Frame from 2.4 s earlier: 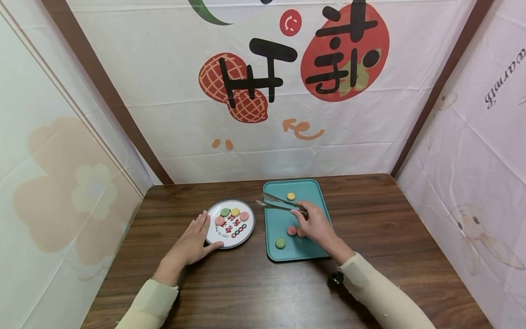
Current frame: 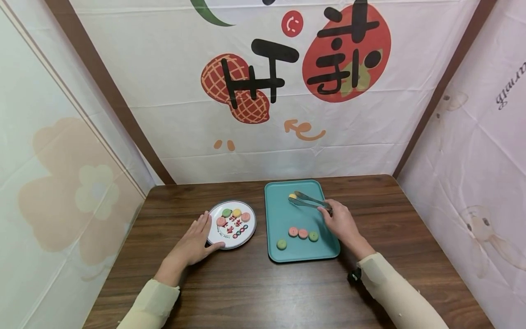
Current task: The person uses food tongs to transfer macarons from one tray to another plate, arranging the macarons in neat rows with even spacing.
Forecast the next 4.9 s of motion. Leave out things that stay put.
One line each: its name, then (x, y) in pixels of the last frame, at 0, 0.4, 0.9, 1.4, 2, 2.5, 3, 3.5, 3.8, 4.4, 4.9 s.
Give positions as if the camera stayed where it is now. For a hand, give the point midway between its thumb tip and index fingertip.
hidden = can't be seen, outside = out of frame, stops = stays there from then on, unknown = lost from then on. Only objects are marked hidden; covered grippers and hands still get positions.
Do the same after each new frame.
metal food tongs: (311, 202) (311, 202) (311, 202) (309, 202) (307, 203) (303, 204) (299, 206) (293, 207) (290, 208) (283, 209) (275, 212)
yellow macaron: (293, 196) (293, 197) (293, 196) (292, 197) (288, 198) (284, 199) (278, 201) (272, 203) (268, 203) (260, 204) (251, 208)
right hand: (309, 205) (309, 205) (309, 204) (309, 206) (306, 207) (303, 208) (298, 210) (292, 212) (289, 212) (282, 212) (273, 214)

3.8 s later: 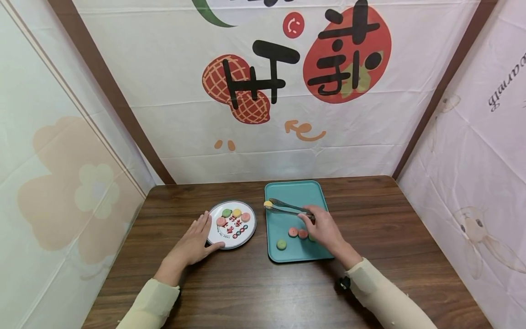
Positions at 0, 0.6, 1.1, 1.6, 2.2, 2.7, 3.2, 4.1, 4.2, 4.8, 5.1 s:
metal food tongs: (290, 208) (283, 209) (275, 213) (268, 216) (259, 218) (254, 222) (252, 222) (252, 222) (252, 222) (257, 220) (262, 220)
yellow macaron: (268, 204) (261, 205) (251, 208) (244, 212) (237, 217) (233, 221) stops
right hand: (289, 212) (282, 212) (273, 215) (267, 217) (258, 220) (254, 222) (251, 222) (250, 223) (250, 223) (257, 221) (261, 222)

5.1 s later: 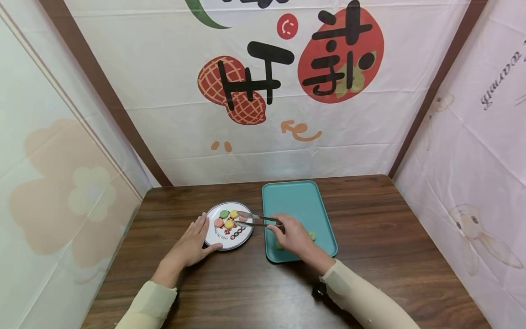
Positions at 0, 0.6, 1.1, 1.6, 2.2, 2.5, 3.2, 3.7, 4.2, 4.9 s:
metal food tongs: (259, 220) (272, 221) (283, 220) (293, 221) (301, 225) (304, 228) (308, 233) (308, 233) (307, 233) (300, 229)
pink macaron: hidden hidden (290, 231) (290, 231) (290, 231) (290, 231) (290, 231) (291, 231) (290, 229) (282, 225)
right hand: (258, 222) (272, 224) (283, 223) (293, 225) (301, 230) (305, 232) (309, 236) (309, 237) (308, 236) (300, 232)

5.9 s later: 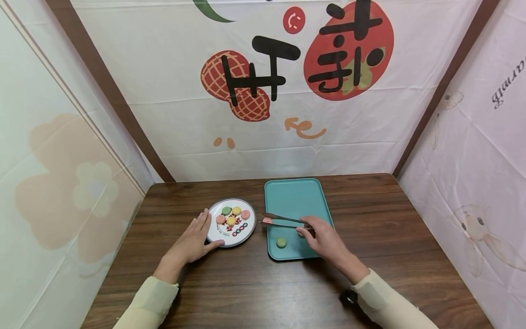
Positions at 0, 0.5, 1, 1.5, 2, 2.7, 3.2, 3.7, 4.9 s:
metal food tongs: (287, 223) (279, 223) (272, 222) (266, 222) (263, 222) (260, 223) (260, 222) (261, 222) (276, 221)
pink macaron: (267, 221) (259, 221) (253, 221) (248, 221) (245, 223) stops
right hand: (287, 226) (279, 224) (272, 223) (265, 223) (261, 223) (259, 223) (259, 222) (259, 222) (275, 223)

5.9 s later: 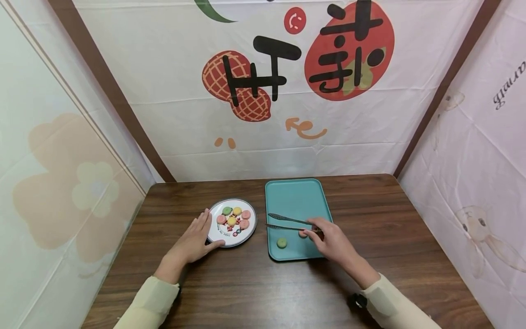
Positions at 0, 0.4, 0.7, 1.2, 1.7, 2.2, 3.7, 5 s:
metal food tongs: (294, 225) (297, 228) (299, 231) (303, 237) (306, 240) (307, 242) (306, 241) (294, 234)
green macaron: (282, 243) (282, 243) (282, 243) (282, 243) (282, 243) (282, 243) (281, 240) (270, 231)
right hand: (294, 227) (298, 231) (301, 234) (304, 239) (308, 242) (309, 244) (307, 243) (296, 236)

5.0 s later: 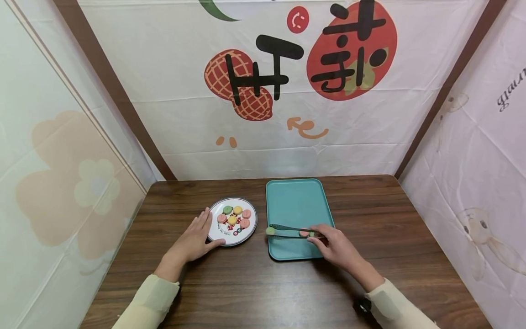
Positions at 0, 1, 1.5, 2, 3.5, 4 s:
metal food tongs: (295, 233) (278, 225) (270, 224) (260, 222) (239, 226) (236, 226)
green macaron: (270, 230) (253, 223) (246, 222) (235, 222) (219, 227) (216, 227)
right hand: (296, 235) (280, 227) (271, 225) (260, 224) (239, 225) (235, 224)

